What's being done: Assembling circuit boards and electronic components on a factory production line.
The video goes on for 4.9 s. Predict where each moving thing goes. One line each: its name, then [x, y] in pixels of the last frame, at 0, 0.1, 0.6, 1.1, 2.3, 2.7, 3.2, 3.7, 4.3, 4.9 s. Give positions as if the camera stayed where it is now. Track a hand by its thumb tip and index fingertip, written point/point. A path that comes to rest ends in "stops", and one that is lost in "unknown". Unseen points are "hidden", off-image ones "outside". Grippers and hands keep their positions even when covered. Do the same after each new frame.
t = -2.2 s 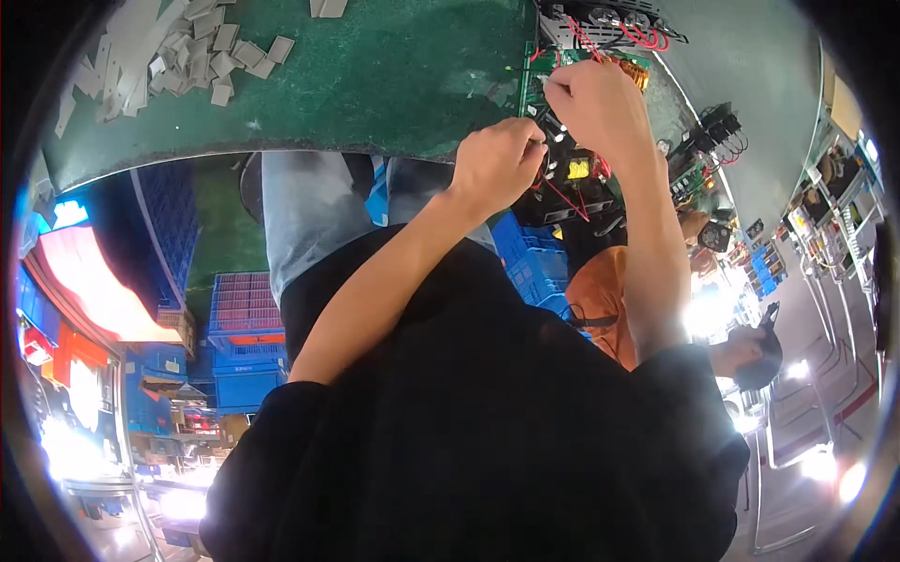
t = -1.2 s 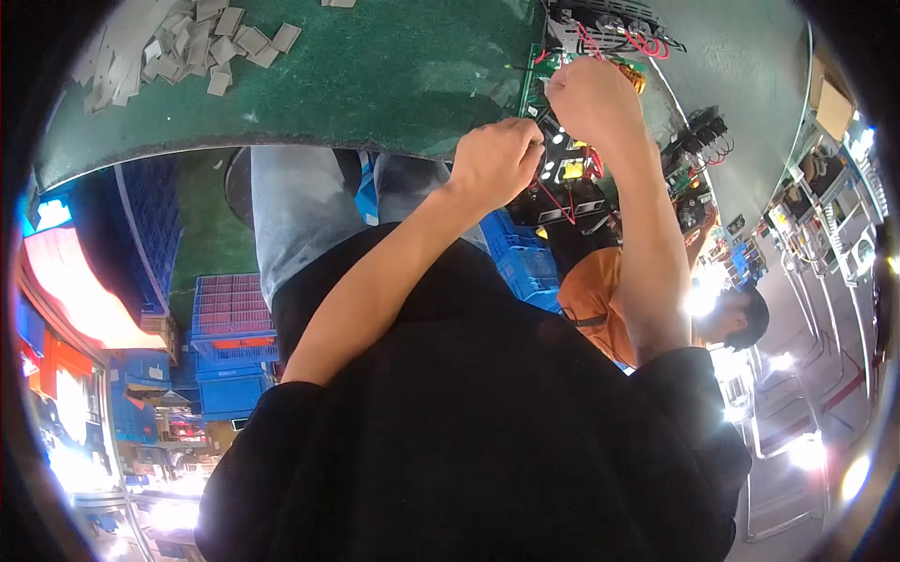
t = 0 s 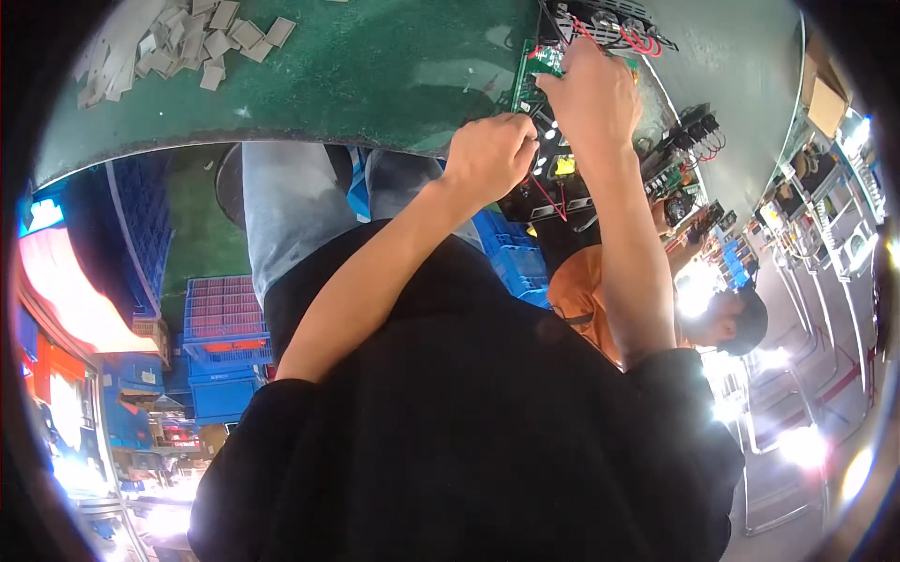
green circuit board with two yellow transformers: [570, 133] [573, 135] [578, 146] [583, 147] [604, 170] [579, 144] [574, 145] [570, 140] [594, 141] [594, 146]
small gray insulating sleeve: hidden hidden [562, 148] [623, 176] [614, 160] [534, 78] [533, 78] [533, 79] hidden hidden
left hand: [537, 143]/[531, 137] [539, 144]/[532, 138] [562, 141]/[547, 136] [536, 145]/[537, 128] [560, 146]/[569, 131] [486, 140]/[521, 110] [487, 150]/[523, 123] [504, 148]/[530, 121] [499, 152]/[537, 121] [481, 122]/[507, 102]
right hand: [552, 76]/[580, 66] [551, 77]/[579, 65] [591, 160]/[595, 142] [632, 186]/[624, 169] [614, 167]/[620, 161] [551, 82]/[554, 79] [549, 80]/[557, 81] [553, 78]/[563, 82] [555, 77]/[587, 71] [548, 169]/[547, 164]

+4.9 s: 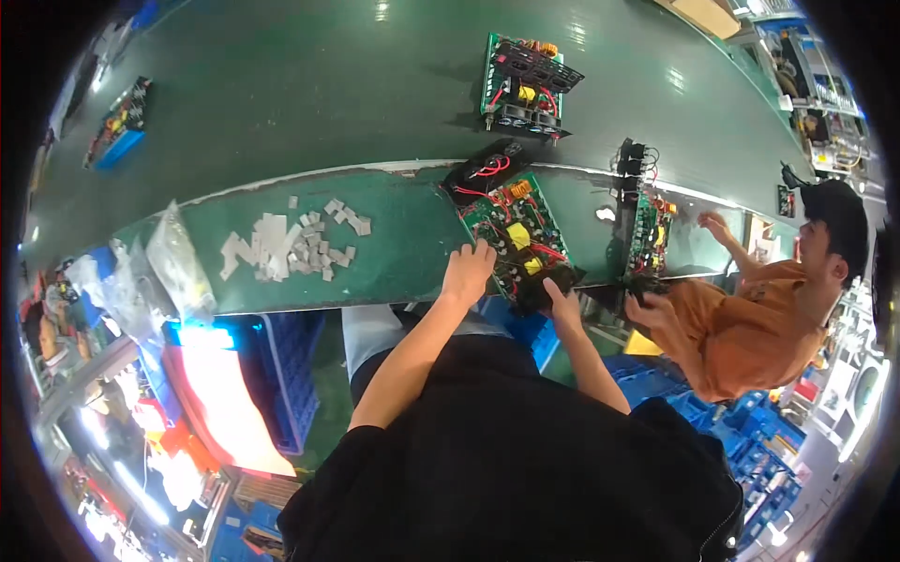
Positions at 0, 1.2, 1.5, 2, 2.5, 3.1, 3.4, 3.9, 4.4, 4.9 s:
green circuit board with two yellow transformers: [519, 242] [460, 231] [460, 231] [460, 231] [460, 231] [460, 231] [460, 231] hidden hidden hidden
green circuit board with black panel on top: [525, 89] [481, 84] [492, 95] [549, 104] [452, 137] [286, 234] [307, 260] [345, 265] [412, 232] [491, 216]
left hand: [479, 270]/[486, 251] [414, 268]/[401, 242] [410, 270]/[396, 251] [357, 271]/[352, 268] [301, 287]/[301, 283] [208, 246]/[237, 235] [201, 251]/[226, 239] [254, 275]/[271, 263] [290, 296]/[310, 289] [341, 269]/[351, 271]
right hand: [550, 279]/[558, 278] [471, 104]/[467, 112] [504, 122]/[503, 121] [560, 139]/[552, 139] [492, 180]/[482, 179] [351, 274]/[353, 263] [368, 299]/[370, 292] [422, 281]/[418, 281] [474, 292]/[467, 280] [542, 267]/[538, 267]

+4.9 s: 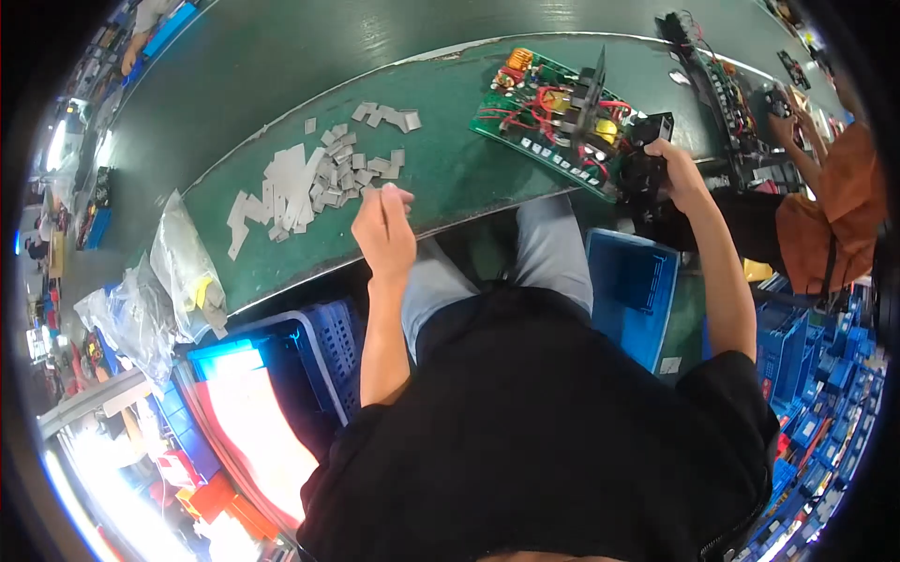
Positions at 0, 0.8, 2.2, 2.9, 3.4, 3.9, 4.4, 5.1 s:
long gray insulating strip: hidden hidden [532, 218] [578, 241] [569, 201] [562, 157] [567, 156] [569, 156]
left hand: [394, 186]/[410, 196] [293, 199]/[281, 200] [514, 226]/[520, 213] [563, 229]/[572, 208] [532, 195]/[527, 193] [524, 141]/[518, 139] stops
right hand: [657, 145]/[650, 153] [407, 246]/[402, 239] [536, 237]/[516, 200] [609, 245]/[590, 234] [612, 215]/[610, 204] [602, 182]/[608, 183] [608, 178]/[615, 181] [609, 176]/[616, 179]

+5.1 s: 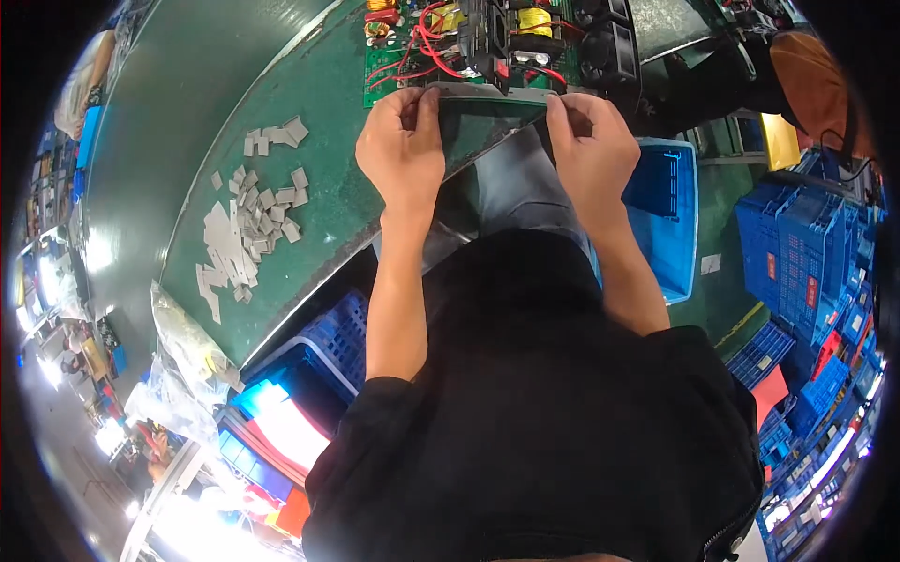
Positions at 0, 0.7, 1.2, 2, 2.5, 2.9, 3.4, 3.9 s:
left hand: [435, 94]/[421, 97] [430, 97]/[420, 100] [462, 69]/[377, 60] [428, 40]/[398, 54] [418, 51]/[390, 63] [400, 51]/[380, 63] [313, 137]/[294, 142] [311, 156]/[301, 161]

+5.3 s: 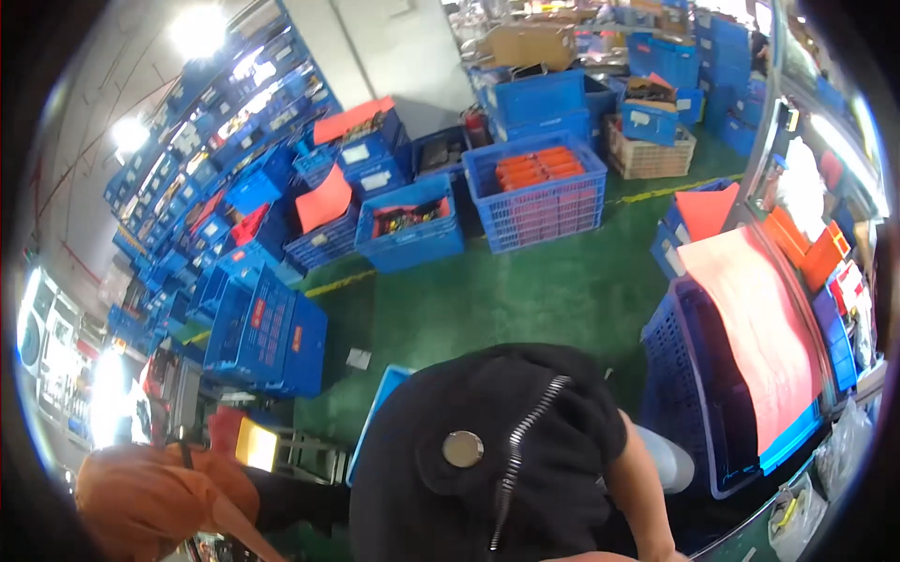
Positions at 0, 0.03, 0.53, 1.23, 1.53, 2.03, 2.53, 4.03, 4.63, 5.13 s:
left hand: outside outside [680, 509]/[677, 511] outside outside outside outside unknown

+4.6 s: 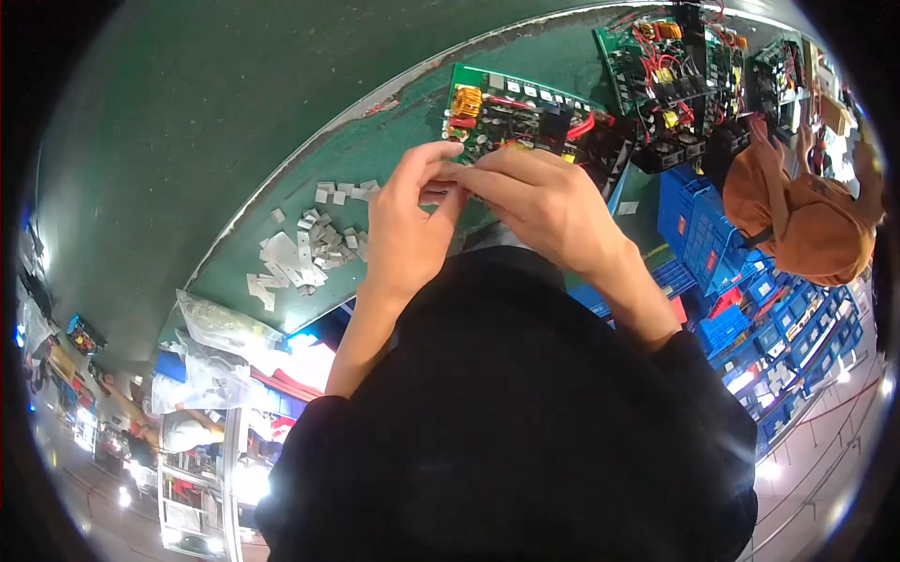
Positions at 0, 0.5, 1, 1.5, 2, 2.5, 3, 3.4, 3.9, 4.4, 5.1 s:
small gray insulating sleeve: [450, 166] [501, 105] [524, 76] [516, 86] stops
small gray insulating sleeve: hidden hidden hidden hidden hidden hidden [384, 190] [603, 94] [540, 74] [533, 91] [538, 90]
left hand: [463, 187]/[455, 147] [447, 153]/[434, 131] [319, 221]/[314, 214] [318, 216]/[315, 209] [318, 217]/[315, 211] [346, 244]/[334, 243] [366, 225]/[360, 213] [347, 239]/[338, 234] [352, 224]/[347, 220] [338, 243]/[336, 239] [343, 246]/[342, 243]
right hand: [497, 199]/[465, 172] [529, 122]/[515, 103] [533, 68]/[535, 65] [533, 80]/[533, 77] [550, 90]/[529, 84] [394, 218]/[388, 206] [392, 208]/[396, 200] [609, 112]/[606, 88] [561, 70]/[560, 63] [541, 77]/[544, 74] [557, 78]/[554, 77]

